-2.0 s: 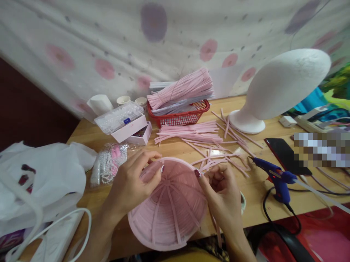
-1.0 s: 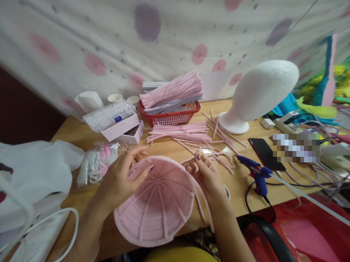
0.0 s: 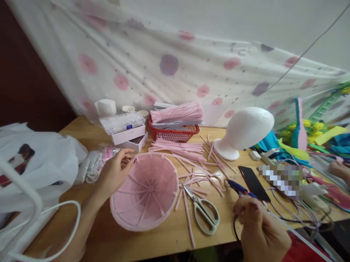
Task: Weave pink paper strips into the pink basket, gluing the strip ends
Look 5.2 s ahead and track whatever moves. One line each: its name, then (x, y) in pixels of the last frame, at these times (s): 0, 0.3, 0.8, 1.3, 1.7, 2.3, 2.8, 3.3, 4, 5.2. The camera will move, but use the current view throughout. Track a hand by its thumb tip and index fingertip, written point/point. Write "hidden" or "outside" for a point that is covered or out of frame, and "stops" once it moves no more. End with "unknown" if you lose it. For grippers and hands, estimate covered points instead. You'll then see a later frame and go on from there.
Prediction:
pink woven basket: (144, 191) (150, 201) (153, 204) (153, 204) (153, 205) (154, 203) (154, 205) stops
long pink paper strip: (185, 167) (185, 167) (181, 168) (179, 168) (179, 169) (179, 171) (179, 173) (177, 173) (177, 174) (180, 176)
left hand: (134, 159)/(134, 153) (136, 165)/(137, 157) (139, 169)/(140, 160) (138, 171)/(140, 163) (135, 173)/(137, 163) (135, 176)/(133, 164) (131, 177)/(129, 164) (130, 180)/(129, 162) (120, 182)/(126, 169) (132, 173)/(132, 178)
right hand: (247, 198)/(241, 221) (186, 168)/(180, 157) (185, 171)/(178, 172) (183, 172)/(178, 173) (181, 174)/(178, 172) (180, 177)/(178, 175) (180, 180)/(178, 177) (179, 180)/(176, 177) (179, 182)/(176, 178) (180, 182)/(180, 180)

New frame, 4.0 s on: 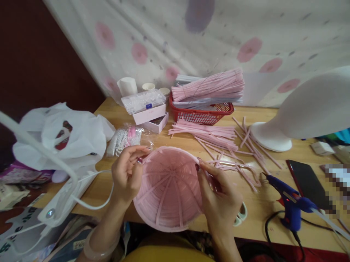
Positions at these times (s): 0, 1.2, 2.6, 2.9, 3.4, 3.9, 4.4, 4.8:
pink woven basket: (169, 188) (170, 188) (172, 188) (172, 188) (172, 189) (171, 191) (171, 193) (173, 194)
long pink paper strip: (199, 162) (202, 164) (210, 179) (210, 179) (210, 179) (210, 176) (211, 172) (211, 169)
left hand: (140, 161)/(145, 150) (151, 154)/(151, 159) (161, 162)/(165, 162) (160, 161)/(165, 163) (160, 159)/(164, 162) (160, 163)/(164, 160) (148, 155)/(154, 156) (145, 147)/(153, 166)
right hand: (200, 170)/(197, 165) (202, 170)/(202, 168) (208, 187)/(211, 181) (209, 187)/(210, 183) (207, 183)/(208, 183) (208, 182)/(210, 181) (210, 177)/(212, 176) (209, 173)/(210, 173)

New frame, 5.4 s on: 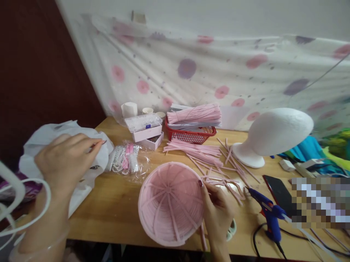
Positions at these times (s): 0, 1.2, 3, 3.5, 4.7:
pink woven basket: (171, 204) (174, 201) (181, 205) (188, 224) (175, 195)
long pink paper strip: (202, 181) (204, 180) (215, 189) (218, 184) (219, 211)
left hand: (99, 140)/(97, 148) (169, 150)/(168, 150) (146, 205)/(155, 197) (172, 206)/(182, 188) (217, 196)/(231, 200)
right hand: (201, 183)/(202, 184) (202, 182)/(201, 183) (260, 197)/(233, 186) (258, 199)/(234, 189) (270, 210)/(232, 203)

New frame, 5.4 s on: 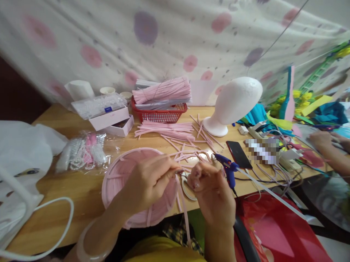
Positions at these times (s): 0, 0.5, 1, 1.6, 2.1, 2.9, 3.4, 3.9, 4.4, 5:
left hand: (176, 165)/(178, 173) (173, 143)/(173, 150) (98, 118)/(93, 121) (106, 144)/(108, 134) (115, 138)/(115, 130) (54, 118)/(87, 137) (65, 145)/(92, 132) (103, 160)/(84, 133) (113, 167)/(99, 140) (127, 158)/(133, 139)
right hand: (221, 168)/(200, 166) (169, 157)/(171, 146) (216, 155)/(212, 168) (198, 154)/(197, 161) (188, 158)/(186, 161) (170, 161)/(166, 163) (77, 163)/(78, 149) (71, 170)/(115, 163) (94, 166)/(122, 170) (137, 79)/(165, 119)

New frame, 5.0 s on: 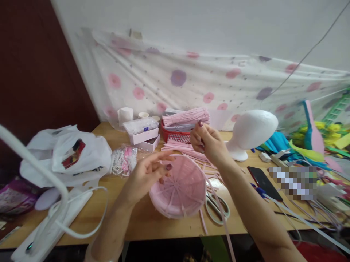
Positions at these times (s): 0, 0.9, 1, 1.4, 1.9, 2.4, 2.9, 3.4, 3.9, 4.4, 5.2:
left hand: (173, 165)/(172, 152) (177, 156)/(186, 146) (179, 154)/(189, 146) (180, 154)/(191, 147) (164, 132)/(163, 151) (167, 124)/(161, 134) (179, 148)/(176, 150) (186, 154)/(182, 157) (158, 134)/(153, 163) (162, 145)/(159, 146) (169, 157)/(170, 158)
right hand: (201, 118)/(203, 139) (184, 145)/(177, 152) (183, 145)/(176, 151) (182, 145)/(176, 153) (192, 146)/(185, 153) (165, 177)/(162, 174) (187, 152)/(187, 130) (187, 162)/(188, 130) (185, 167)/(178, 145) (171, 167)/(173, 162) (180, 164)/(180, 167)

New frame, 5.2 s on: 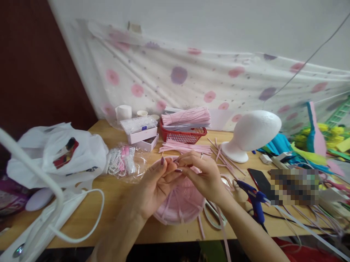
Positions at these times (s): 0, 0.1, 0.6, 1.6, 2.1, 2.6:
left hand: (165, 160)/(167, 159) (165, 160)/(166, 162) (168, 158)/(165, 168) (200, 193)/(199, 171) (160, 178)/(168, 175) (156, 168)/(158, 165)
right hand: (178, 166)/(177, 170) (182, 163)/(185, 168) (192, 149)/(185, 159) (198, 167)/(196, 178) unknown

